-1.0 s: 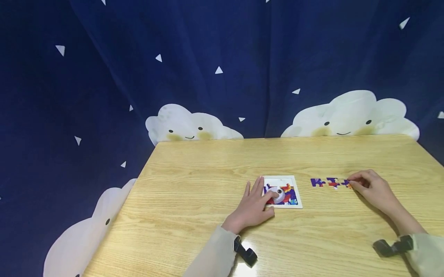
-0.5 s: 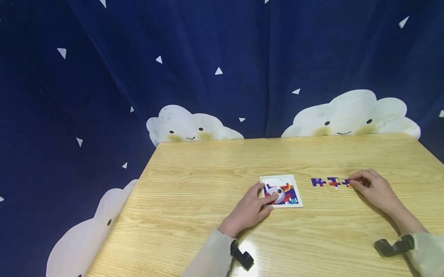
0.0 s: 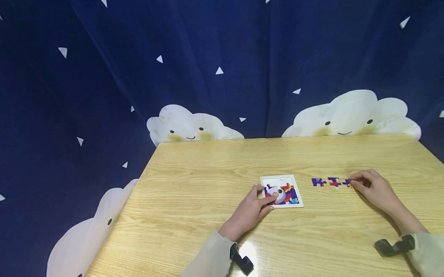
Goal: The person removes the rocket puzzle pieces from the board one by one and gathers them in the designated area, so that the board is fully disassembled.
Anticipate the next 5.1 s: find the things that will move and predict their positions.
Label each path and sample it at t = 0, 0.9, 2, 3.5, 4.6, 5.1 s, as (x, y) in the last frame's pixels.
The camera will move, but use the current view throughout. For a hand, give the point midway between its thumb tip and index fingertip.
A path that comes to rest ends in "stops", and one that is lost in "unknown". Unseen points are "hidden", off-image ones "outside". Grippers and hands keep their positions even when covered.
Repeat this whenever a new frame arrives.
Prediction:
right hand: (352, 181) (317, 179) (274, 187) (271, 188) (275, 183) (274, 181)

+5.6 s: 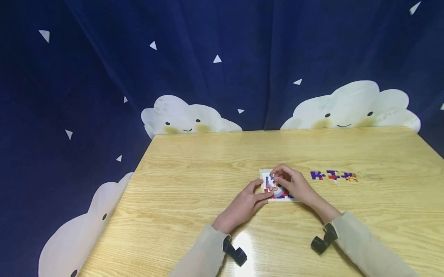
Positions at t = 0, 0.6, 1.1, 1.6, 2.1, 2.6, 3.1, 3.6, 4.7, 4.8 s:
purple and white puzzle piece with red tab: (271, 182) (272, 182) (279, 183) (290, 184) (303, 186) (316, 187) (321, 189) stops
right hand: (274, 176) (275, 175) (282, 176) (293, 178) (305, 180) (318, 181) (324, 182) stops

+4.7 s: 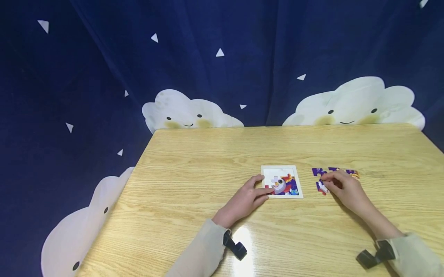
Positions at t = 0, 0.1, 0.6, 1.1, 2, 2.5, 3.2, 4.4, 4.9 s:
right hand: (324, 181) (325, 181) (324, 180) (307, 181) (284, 181) stops

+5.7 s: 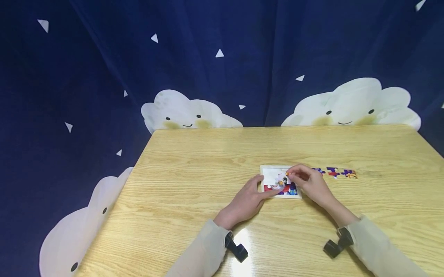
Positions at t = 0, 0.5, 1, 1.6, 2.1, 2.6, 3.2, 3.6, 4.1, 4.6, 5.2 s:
white puzzle piece with rocket window: (283, 179) (295, 181) (308, 182) (323, 183) (333, 183) (337, 184) stops
right hand: (288, 174) (301, 176) (314, 177) (330, 177) (340, 180) (346, 180) (347, 181) (347, 181) (346, 181) (345, 182) (348, 179)

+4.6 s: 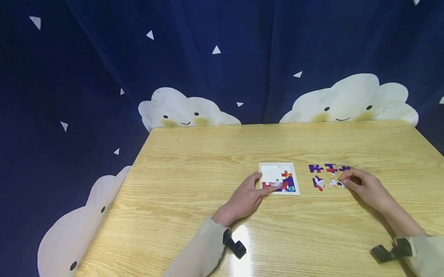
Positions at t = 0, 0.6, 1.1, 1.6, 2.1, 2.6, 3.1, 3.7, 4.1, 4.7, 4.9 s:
right hand: (343, 179) (346, 176) (324, 179) (296, 179) (289, 177) (288, 177) (289, 177) (289, 175) (291, 172) (292, 171) (297, 172)

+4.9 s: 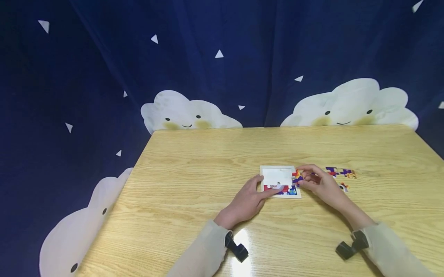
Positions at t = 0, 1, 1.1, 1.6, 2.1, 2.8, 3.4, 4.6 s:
purple puzzle piece with orange and red flames: (298, 177) (316, 179) (319, 178) (334, 180) (344, 181) (358, 184) stops
right hand: (298, 175) (319, 177) (322, 177) (337, 179) (346, 180) (360, 181) (361, 181) (359, 184)

